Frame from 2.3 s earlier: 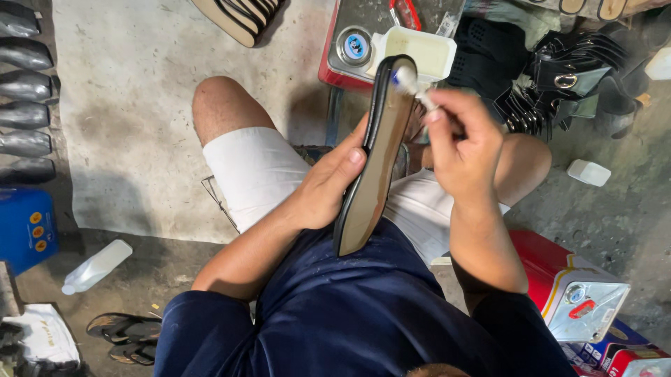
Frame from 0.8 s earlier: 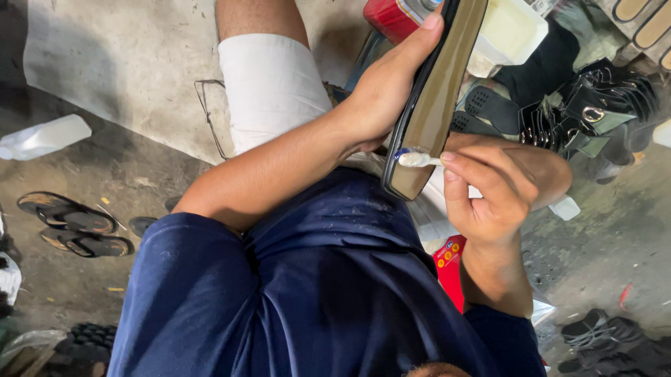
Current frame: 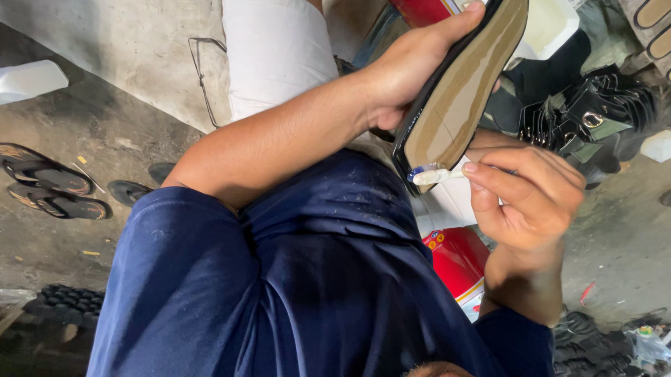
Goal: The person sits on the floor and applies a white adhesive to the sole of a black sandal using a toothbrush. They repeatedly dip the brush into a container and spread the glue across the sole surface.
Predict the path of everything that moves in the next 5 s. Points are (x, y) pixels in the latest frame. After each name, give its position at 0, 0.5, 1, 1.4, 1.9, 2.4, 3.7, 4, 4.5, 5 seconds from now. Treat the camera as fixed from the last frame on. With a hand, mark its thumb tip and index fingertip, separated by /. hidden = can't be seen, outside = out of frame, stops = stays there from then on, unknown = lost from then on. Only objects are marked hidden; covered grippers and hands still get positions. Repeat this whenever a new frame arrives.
white and blue toothbrush: (459, 174) (483, 199) (466, 156) (482, 174) (659, 197) (513, 186) hidden hidden (582, 76) (556, 118)
tan sandal sole with black edging: (463, 89) (451, 84) (466, 74) (447, 53) (449, 64) (439, 125) hidden hidden hidden hidden
tan sandal sole with black edging: hidden hidden hidden hidden (429, 97) hidden (400, 51) (416, 35) (434, 65) (499, 118)
left hand: outside/(502, 61) outside/(509, 42) outside/(521, 38) outside/(489, 30) outside/(470, 29) (482, 73)/(464, 138) outside/(428, 37) outside/(439, 35) (428, 22)/(452, 33) (489, 98)/(512, 81)
right hand: (473, 171)/(472, 164) (494, 186)/(495, 183) (486, 156)/(485, 145) (517, 165)/(523, 166) (643, 198)/(623, 184) (488, 183)/(555, 162) unknown

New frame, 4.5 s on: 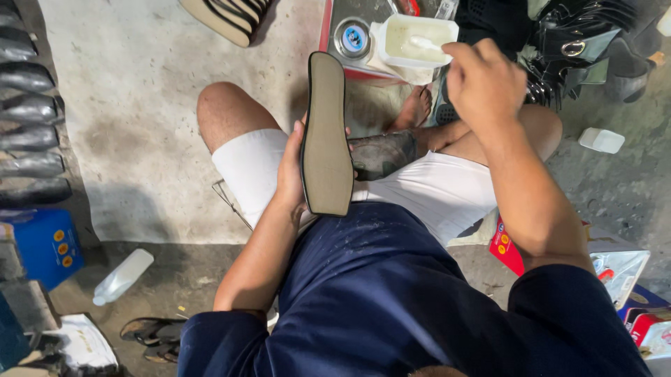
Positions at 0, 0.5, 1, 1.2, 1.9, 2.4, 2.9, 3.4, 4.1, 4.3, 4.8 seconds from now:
white and blue toothbrush: (447, 52) (429, 113) (430, 115) (417, 133) (381, 180) (504, 93) (449, 83) (438, 45) (414, 145) stops
tan sandal sole with black edging: (327, 136) (378, 152) (388, 157) (380, 147) (353, 133) (369, 161) (321, 100) (346, 130) (378, 149) stops
left hand: (296, 123)/(326, 107) (349, 155)/(373, 118) (364, 162)/(384, 124) (356, 153)/(376, 113) (315, 117)/(338, 79) (336, 121)/(385, 153) (318, 124)/(313, 116) (342, 145)/(315, 99) (374, 168)/(354, 125) (375, 174)/(356, 126) (380, 176)/(356, 125)
right hand: (456, 69)/(447, 56) (435, 120)/(435, 105) (435, 119)/(435, 109) (421, 134)/(421, 126) (386, 177)/(383, 173) (454, 126)/(459, 100) (434, 99)/(441, 86) (452, 56)/(444, 46) (417, 150)/(418, 138) stops

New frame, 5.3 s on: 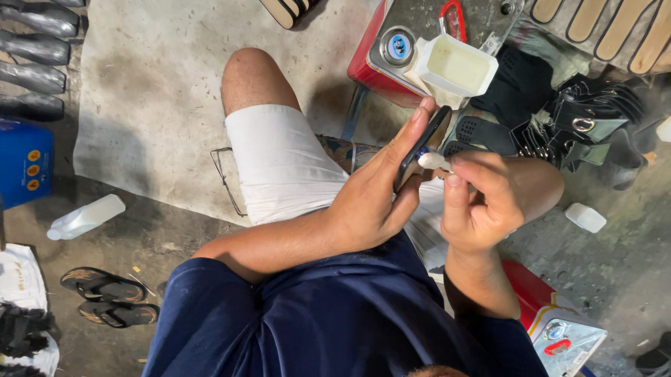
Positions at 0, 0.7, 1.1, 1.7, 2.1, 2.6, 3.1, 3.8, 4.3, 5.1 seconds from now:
white and blue toothbrush: (451, 168) (451, 174) (479, 200) (476, 147) (489, 80) (474, 151) (467, 150) (441, 166) (421, 181) (415, 194)
tan sandal sole with black edging: (423, 149) (430, 144) (383, 90) (385, 97) (372, 131) (411, 167) (423, 165) (422, 144) (406, 125) (411, 125)
left hand: (412, 181)/(417, 117) (407, 183)/(408, 102) (354, 81)/(359, 56) (351, 85)/(405, 100) (356, 116)/(368, 96) (396, 162)/(411, 135) (410, 165)/(430, 134) (401, 139)/(419, 106) (377, 109)/(383, 77) (381, 96)/(425, 122)
right hand: (454, 172)/(461, 163) (462, 178)/(466, 170) (444, 206)/(446, 182) (489, 152)/(479, 142) (496, 96)/(491, 84) (477, 155)/(482, 142) (472, 154)/(475, 145) (447, 165)/(448, 159) (426, 183)/(426, 176) (420, 188)/(414, 185)

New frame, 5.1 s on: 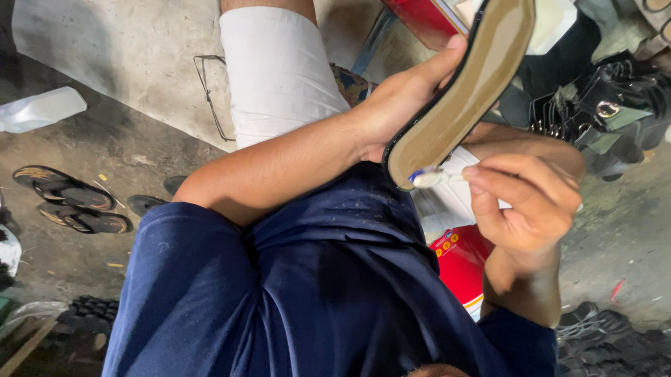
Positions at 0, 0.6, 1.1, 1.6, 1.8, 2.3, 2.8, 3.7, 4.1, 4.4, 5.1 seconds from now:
white and blue toothbrush: (463, 177) (487, 164) (473, 165) (530, 174) outside outside (661, 160) (651, 169) (658, 171) outside outside
tan sandal sole with black edging: (470, 89) (462, 90) (473, 94) (508, 80) (629, 63) outside outside stops
left hand: (456, 41)/(489, 90) (457, 15)/(510, 66) (458, 38)/(490, 53) (513, 50)/(526, 87) (662, 19)/(657, 34) outside outside outside outside outside outside
right hand: (469, 171)/(467, 167) (498, 174)/(494, 166) (498, 173)/(495, 158) (554, 189)/(568, 179) (666, 175)/outside (663, 171)/outside (649, 171)/(666, 161) (636, 154)/(638, 164) (644, 154)/(645, 163) outside outside

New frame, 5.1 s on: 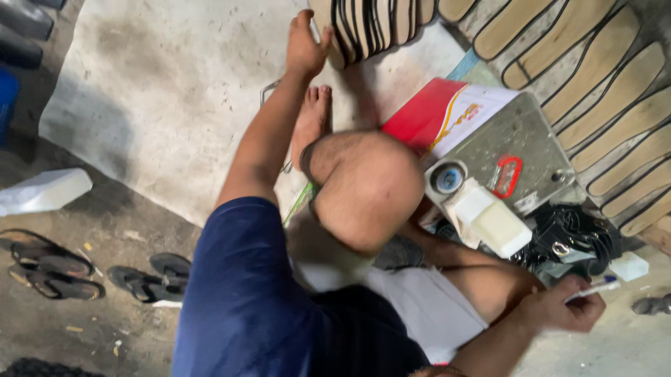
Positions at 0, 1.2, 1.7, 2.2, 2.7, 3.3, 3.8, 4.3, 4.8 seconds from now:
white and blue toothbrush: (587, 292) (584, 320) (418, 354) (439, 355) (439, 354) (507, 321) (536, 280) (529, 310) (507, 358)
stack of tan soles with black edging: (335, 26) (242, 121) (386, 300) (429, 317) (454, 318) (408, 289) (395, 280) (405, 286) (445, 355)
left hand: (335, 19)/outside (239, 110)/(258, 107) (368, 342)/(423, 283) outside/(462, 283) (446, 332)/(460, 268) (409, 274)/(433, 274) (395, 265)/(422, 272) (405, 274)/(431, 278) outside/(459, 363)
right hand: (585, 270)/(587, 277) (583, 303)/(579, 308) outside/(398, 321) (392, 363)/(434, 330) (405, 372)/(442, 327) (488, 332)/(501, 327) (535, 294)/(539, 285) (529, 324)/(529, 313) (506, 370)/(516, 364)

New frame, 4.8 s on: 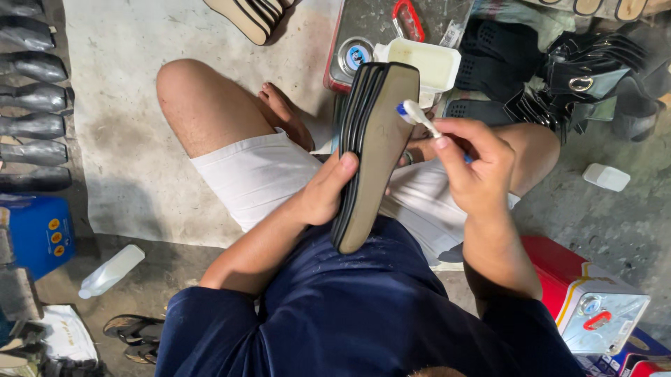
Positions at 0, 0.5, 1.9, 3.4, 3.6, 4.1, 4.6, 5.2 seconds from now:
white and blue toothbrush: (432, 128) (428, 135) (402, 160) (479, 133) (450, 133) (419, 139) (404, 142) (423, 147)
stack of tan soles with black edging: (372, 155) (382, 166) (371, 143) (401, 98) (362, 99) (350, 138) (365, 138) (367, 152)
left hand: (351, 155)/(393, 158) (365, 166)/(397, 151) (341, 120)/(387, 118) (345, 133)/(380, 115) (361, 152)/(319, 104) (374, 169)/(357, 125) (382, 178)/(363, 123) (361, 162)/(358, 117)
right hand: (439, 139)/(442, 128) (434, 138)/(436, 130) (412, 161)/(413, 153) (473, 118)/(464, 131) (433, 126)/(423, 140) (431, 147)/(438, 137) (411, 143)/(416, 134) (435, 141)/(440, 137)

